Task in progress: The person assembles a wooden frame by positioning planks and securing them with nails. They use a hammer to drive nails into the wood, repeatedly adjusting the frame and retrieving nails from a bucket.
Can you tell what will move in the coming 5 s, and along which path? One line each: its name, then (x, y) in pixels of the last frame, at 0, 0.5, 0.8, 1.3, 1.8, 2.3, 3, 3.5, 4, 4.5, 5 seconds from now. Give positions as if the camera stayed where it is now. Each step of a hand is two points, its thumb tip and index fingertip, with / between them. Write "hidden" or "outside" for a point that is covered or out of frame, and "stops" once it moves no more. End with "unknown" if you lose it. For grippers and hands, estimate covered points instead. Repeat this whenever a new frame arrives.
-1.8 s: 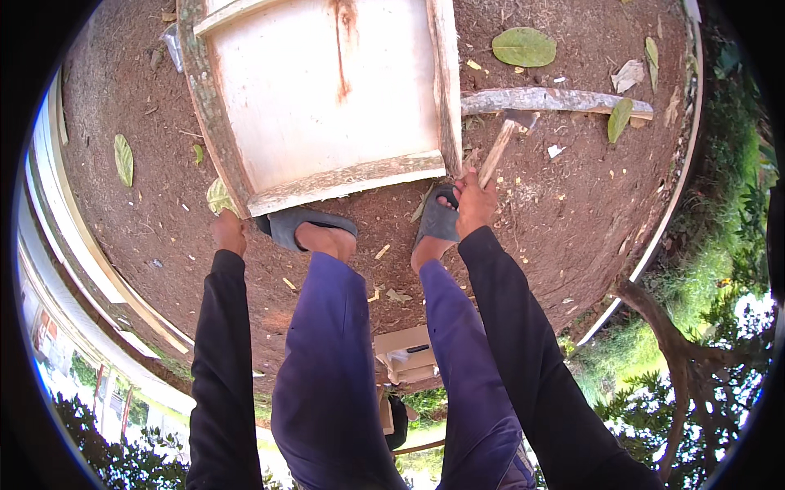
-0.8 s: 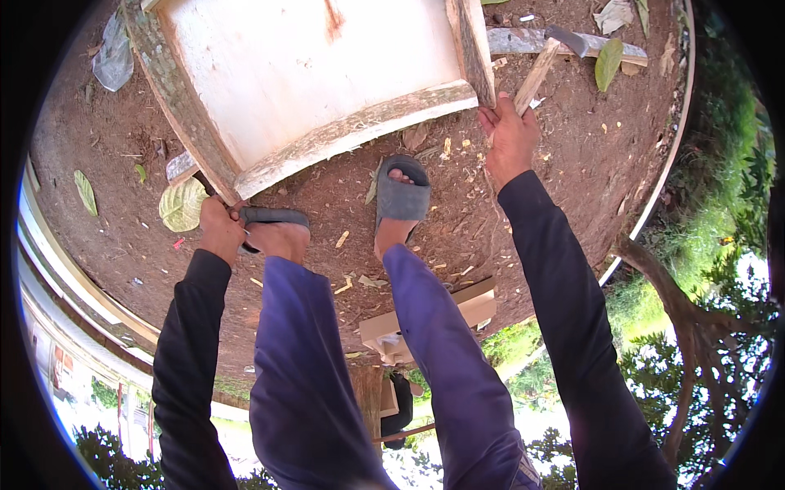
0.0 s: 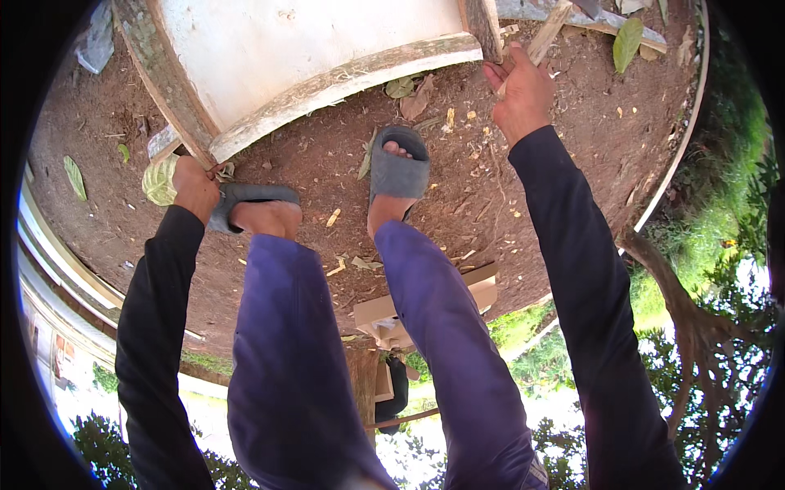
hatchet-style hammer with wooden handle: (548, 32) (501, 165) (495, 111) (560, 98) (537, 9) (519, 109) (499, 145) (521, 119) (517, 120) (514, 117) (512, 114)
bunch of metal nails: (218, 178) (221, 190) (230, 190) (242, 193) (220, 195) (222, 205) (189, 235) (405, 45) (403, 50) (400, 52) (406, 46)
left hand: (192, 161)/(202, 152) (198, 162)/(213, 156) (204, 164)/(217, 155) (219, 167)/(234, 158) (199, 160)/(211, 160) (199, 168)/(213, 163) (206, 245)/(193, 245) (428, 72)/(392, 33) (423, 78)/(390, 51) (417, 77)/(383, 50) (420, 73)/(391, 48)
right hand: (511, 44)/(515, 48) (503, 175)/(489, 182) (507, 123)/(504, 129) (540, 115)/(526, 126) (551, 35)/(553, 48) (515, 133)/(513, 151) (486, 169)/(473, 182) (518, 152)/(503, 163) (512, 154)/(495, 163) (506, 148)/(484, 155) (503, 143)/(486, 150)

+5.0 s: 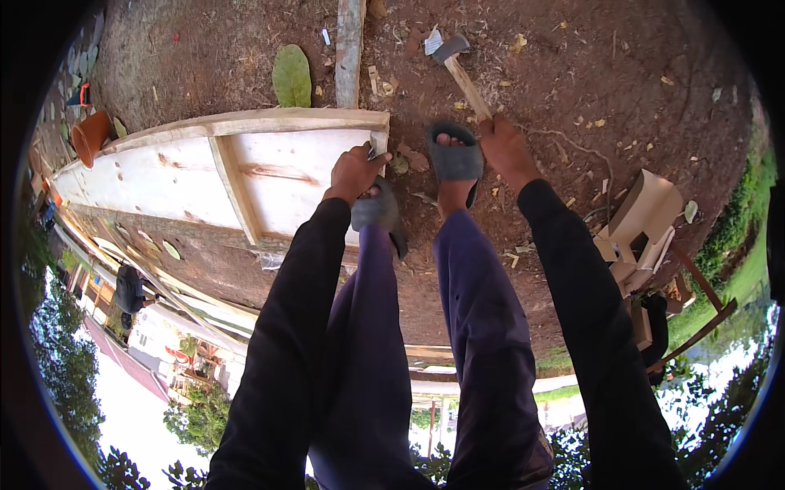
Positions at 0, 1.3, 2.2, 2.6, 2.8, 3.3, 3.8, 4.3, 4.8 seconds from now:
hatchet-style hammer with wooden handle: (466, 86) (416, 81) (426, 94) (418, 79) (415, 50) (436, 2) (451, 1) outside (416, 81)
bunch of metal nails: (370, 151) (389, 139) (372, 83) (376, 86) (374, 86) (373, 86) (377, 84) stops
left hand: (390, 155)/(371, 155) (408, 156)/(407, 157) (385, 87)/(373, 93) (390, 88)/(378, 91) (386, 89)/(376, 93) (385, 89)/(373, 94) (389, 86)/(376, 94) (395, 85)/(385, 87) (393, 91)/(381, 95)
right hand: (482, 117)/(489, 127) (415, 133)/(421, 142) (445, 139)/(452, 150) (439, 112)/(455, 116) (442, 82)/(457, 97) (435, 40)/(456, 45) (455, 13)/(470, 24) (461, 27)/(475, 34) (448, 71)/(469, 87)

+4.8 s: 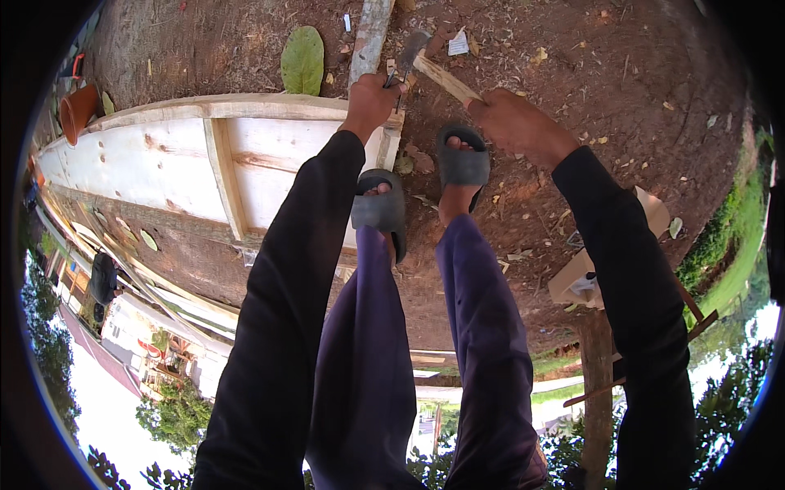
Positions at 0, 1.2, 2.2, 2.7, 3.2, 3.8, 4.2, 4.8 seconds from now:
hatchet-style hammer with wooden handle: (443, 78) outside hidden hidden (430, 165) (396, 186) (372, 180) (361, 167)
bunch of metal nails: (391, 80) (478, 342) (478, 296) (475, 292) (484, 304) (485, 303) (497, 299) (510, 303)
left hand: (405, 87)/(391, 90) (475, 355)/(469, 344) (503, 292)/(510, 287) (499, 286)/(505, 285) (508, 307)/(511, 306) (511, 306)/(508, 303) (519, 310)/(516, 306) (533, 315)/(529, 310)
right hand: (479, 72)/(495, 91) (516, 9)/(518, 29) outside/(511, 6) outside (435, 178)/(427, 185) (451, 146)/(453, 147) (393, 222)/(395, 222) (463, 154)/(462, 151)

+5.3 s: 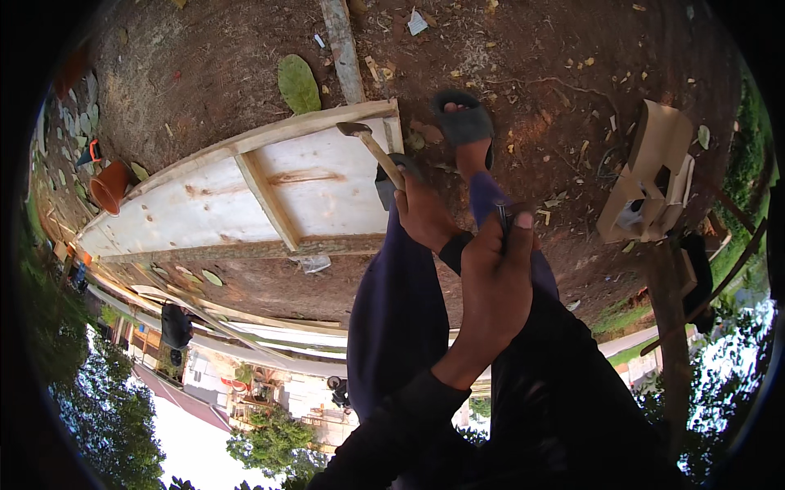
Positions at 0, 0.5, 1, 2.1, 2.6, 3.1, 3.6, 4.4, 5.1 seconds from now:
hatchet-style hammer with wooden handle: (379, 154) (399, 67) (402, 68) outside outside outside outside (435, 16) (408, 92)
bunch of metal nails: (503, 218) (453, 197) (466, 203) (447, 211) (445, 218) (450, 207) (439, 205) (419, 212) (425, 196)
left hand: (524, 217)/(531, 222) (473, 189)/(491, 190) (476, 189)/(495, 193) (456, 197)/(481, 211) (456, 205)/(480, 222) (457, 195)/(480, 215) (450, 193)/(472, 212) (424, 199)/(450, 209) (432, 187)/(458, 207)
right hand: (411, 184)/(416, 172) (417, 90)/(431, 87) (417, 54)/(437, 67) outside outside outside outside outside (438, 66)/(449, 76)

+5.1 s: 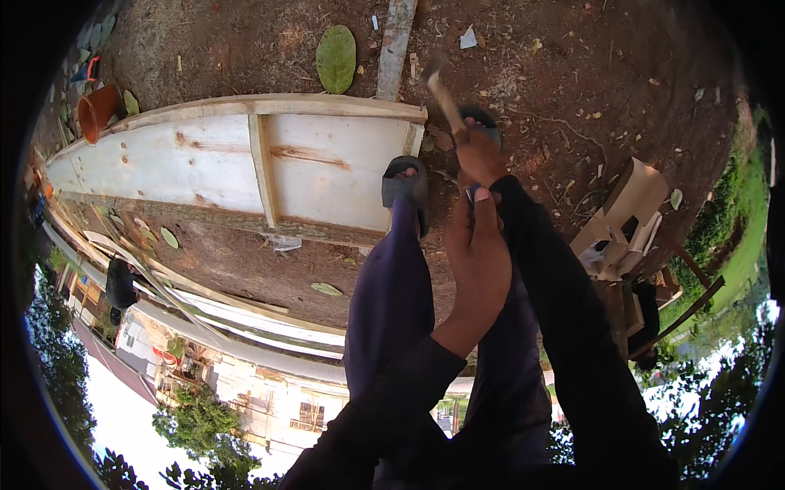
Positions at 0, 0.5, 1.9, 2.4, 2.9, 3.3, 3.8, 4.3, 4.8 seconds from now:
hatchet-style hammer with wooden handle: (445, 102) (451, 124) (553, 186) (623, 242) (655, 225) (641, 249) (641, 319) (601, 341) (587, 395)
bunch of metal nails: (471, 198) (480, 198) (516, 248) (490, 355) (481, 373) (519, 346) (513, 348) (497, 360) (500, 357)
left hand: (481, 192)/(497, 213) (491, 192)/(506, 212) (527, 243)/(526, 256) (500, 351)/(498, 350) (484, 374)/(484, 366) (528, 348)/(528, 342) (517, 350)/(525, 343) (501, 359)/(509, 355) (507, 359)/(512, 355)
right hand: (482, 88)/(484, 99) (484, 106)/(488, 121) (559, 230)/(564, 222) (629, 262)/(642, 262) (660, 292)/(668, 272) (656, 284)/(677, 252) (645, 342)/(686, 300) (627, 363)/(649, 319) (629, 412)/(646, 377)

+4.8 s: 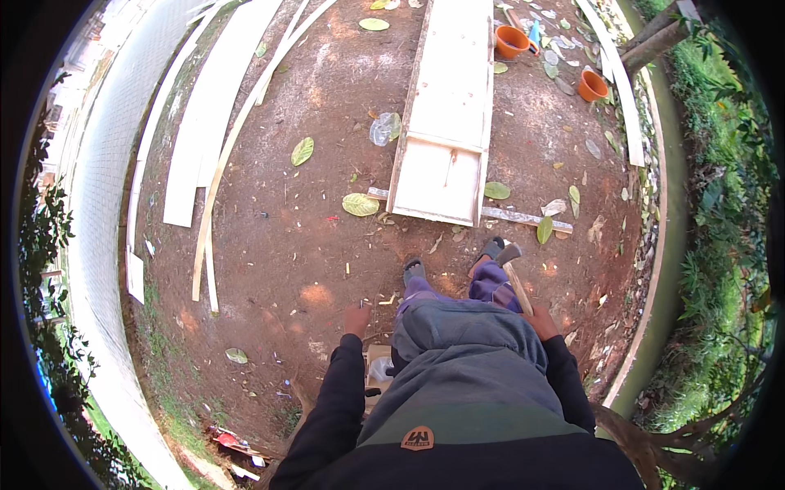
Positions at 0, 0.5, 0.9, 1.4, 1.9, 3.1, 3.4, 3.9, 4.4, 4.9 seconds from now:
hatchet-style hammer with wooden handle: (516, 284) (568, 258) (578, 223) (601, 145) (577, 93) (519, 60) (519, 53) (539, 62) (540, 92) hidden
left hand: (368, 309)/(364, 314) (436, 260)/(429, 268) (505, 221)/(496, 227) (507, 174)/(500, 187) (540, 143)/(532, 154) (578, 151)/(579, 158) (559, 143)/(562, 150) (530, 163)/(530, 172) (521, 195)/(525, 199) (511, 180)/(508, 181)
right hand: (516, 316)/(520, 314) (579, 277)/(581, 275) (590, 243)/(591, 245) (614, 162)/(614, 163) (597, 103)/(597, 105) (537, 57)/(538, 55) (537, 55)/(536, 54) (549, 71)/(553, 73) (548, 94)/(552, 96) (550, 98)/(560, 104)

